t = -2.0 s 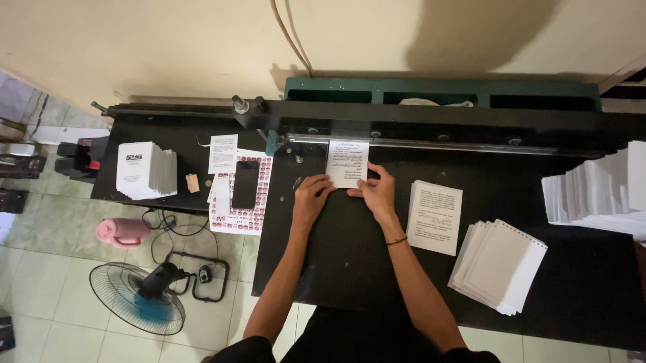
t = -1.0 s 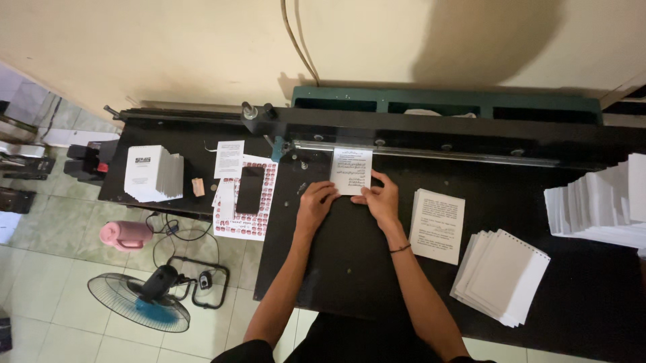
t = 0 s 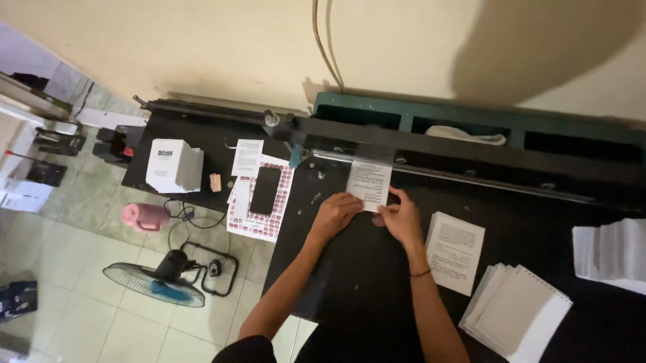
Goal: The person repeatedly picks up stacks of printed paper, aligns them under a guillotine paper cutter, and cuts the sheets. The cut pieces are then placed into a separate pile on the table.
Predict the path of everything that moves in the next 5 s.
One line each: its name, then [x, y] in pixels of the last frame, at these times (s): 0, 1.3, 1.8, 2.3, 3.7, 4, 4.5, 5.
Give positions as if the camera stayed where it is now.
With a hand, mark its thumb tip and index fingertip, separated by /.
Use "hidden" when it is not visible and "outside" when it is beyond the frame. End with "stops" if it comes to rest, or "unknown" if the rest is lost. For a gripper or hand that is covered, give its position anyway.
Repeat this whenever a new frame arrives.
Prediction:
left hand: [362, 207]/[363, 207] [348, 203]/[351, 203] stops

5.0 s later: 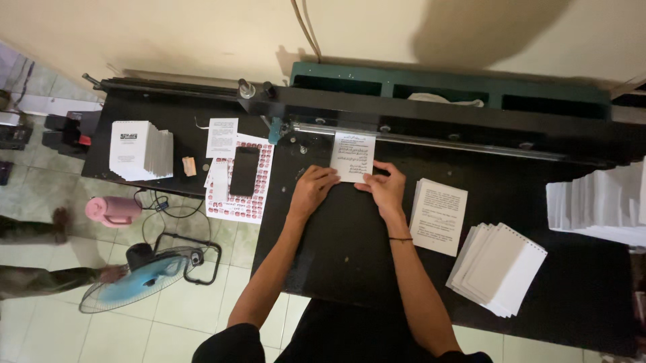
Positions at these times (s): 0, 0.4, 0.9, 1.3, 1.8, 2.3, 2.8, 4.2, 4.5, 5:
batch of printed pages: [352, 157] [353, 158] [353, 158] [352, 159] [354, 157] [355, 158] [353, 158] [560, 281] [509, 266] [509, 266]
left hand: [338, 179]/[338, 179] [337, 180]/[338, 180] [338, 180]/[339, 179] [337, 179]/[337, 178] [338, 177]/[337, 175] [338, 179]/[338, 176] [337, 181]/[337, 177] [372, 226]/[369, 216] [394, 227]/[399, 217] [423, 231]/[419, 201]
right hand: [366, 176]/[374, 161] [366, 176]/[375, 161] [366, 176]/[374, 161] [366, 177]/[373, 162] [366, 175]/[376, 160] [367, 175]/[375, 161] [364, 172]/[375, 160] [519, 296]/[543, 279] [466, 255]/[479, 245] [448, 226]/[465, 222]

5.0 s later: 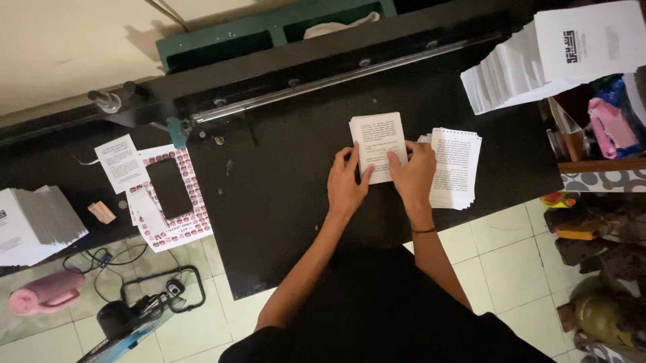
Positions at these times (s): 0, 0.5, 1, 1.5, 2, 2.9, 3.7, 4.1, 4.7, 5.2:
batch of printed pages: [381, 147] [367, 148] [330, 184] [285, 139] [275, 129] [274, 127] stops
left hand: [371, 169]/[356, 143] [363, 171]/[325, 139] [320, 191]/[314, 188] [283, 174]/[257, 150] [275, 165]/[273, 157] [270, 160]/[269, 154] [269, 158]/[268, 155] [268, 157]/[267, 156] [268, 159]/[266, 158] [274, 157]/[271, 158]
right hand: [391, 154]/[404, 144] [378, 160]/[391, 154] [328, 188]/[333, 186] [301, 155]/[308, 134] [292, 146]/[297, 124] [291, 141]/[296, 118] [292, 140]/[297, 119] [292, 140]/[297, 118] [291, 140]/[295, 117] [293, 139]/[301, 116]

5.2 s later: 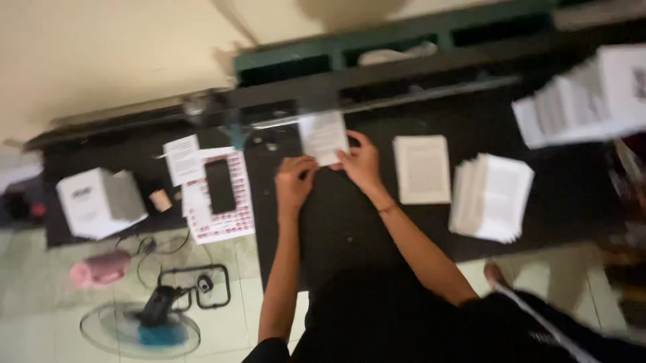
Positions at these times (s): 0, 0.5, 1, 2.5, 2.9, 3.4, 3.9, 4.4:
batch of printed pages: [324, 137] [441, 185] [494, 182] [500, 192] stops
batch of printed pages: [422, 169] [422, 169] [422, 169] [422, 169] [423, 166] [378, 201] [372, 215] [337, 164]
left hand: [317, 167]/[315, 167] [310, 163]/[315, 163] [313, 160]/[316, 163] [414, 189]/[401, 164] [413, 188]/[399, 164] [374, 206]/[365, 203] [367, 215]/[361, 213] [336, 179]/[322, 170]
right hand: [337, 152]/[346, 132] [461, 214]/[468, 205] [508, 214]/[515, 207] [435, 183]/[449, 172] [434, 180]/[448, 173] [373, 206]/[385, 201] [366, 213]/[377, 211] [351, 181]/[360, 156]

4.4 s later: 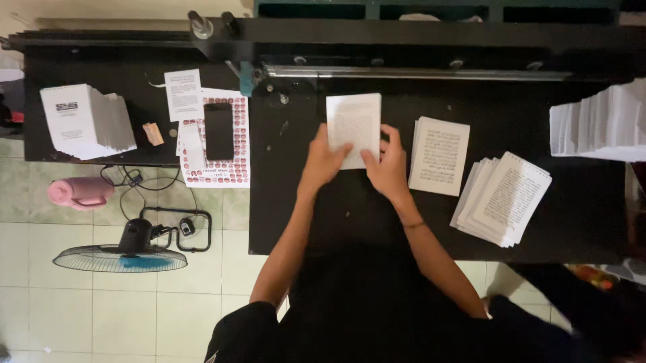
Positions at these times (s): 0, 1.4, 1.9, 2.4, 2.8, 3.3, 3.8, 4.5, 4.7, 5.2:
batch of printed pages: [354, 130] [339, 98] [341, 100] [340, 100] [340, 100] [341, 101] [365, 154] [409, 266] [401, 262] [432, 261]
left hand: [349, 145]/[336, 133] [324, 129]/[327, 127] [328, 129]/[329, 129] [327, 128]/[329, 129] [327, 128]/[329, 130] [329, 131]/[329, 130] [360, 169]/[353, 154] [412, 238]/[414, 234] [420, 257]/[424, 248] [421, 251]/[433, 240]
right hand: [365, 151]/[381, 126] [356, 118]/[367, 96] [357, 119]/[368, 97] [355, 119]/[367, 95] [355, 120]/[366, 96] [355, 119]/[367, 96] [378, 185]/[401, 153] [424, 242]/[427, 230] [438, 255]/[427, 246] [448, 226]/[419, 212]

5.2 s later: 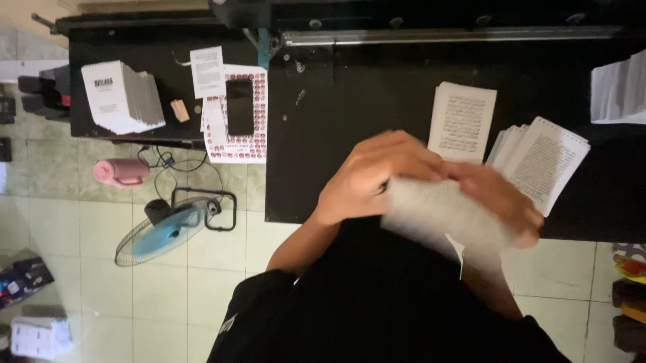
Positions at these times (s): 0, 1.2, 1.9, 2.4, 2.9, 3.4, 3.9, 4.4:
batch of printed pages: [444, 222] [551, 169] stops
batch of printed pages: [463, 122] [463, 122] [465, 121] [470, 117] [415, 134] [394, 133] [358, 79] [358, 67]
left hand: [421, 187]/[436, 181] [448, 137]/[439, 110] [449, 143]/[439, 113] [463, 126]/[460, 106] [405, 137]/[396, 129] [384, 140]/[381, 129] [347, 120]/[339, 90] [344, 99]/[347, 93]
right hand: [461, 183]/[432, 174] [493, 156]/[510, 139] [465, 137]/[493, 125] [465, 142]/[494, 124] [413, 143]/[419, 135] [399, 141]/[401, 135] [370, 96]/[388, 78] [372, 77]/[384, 60]

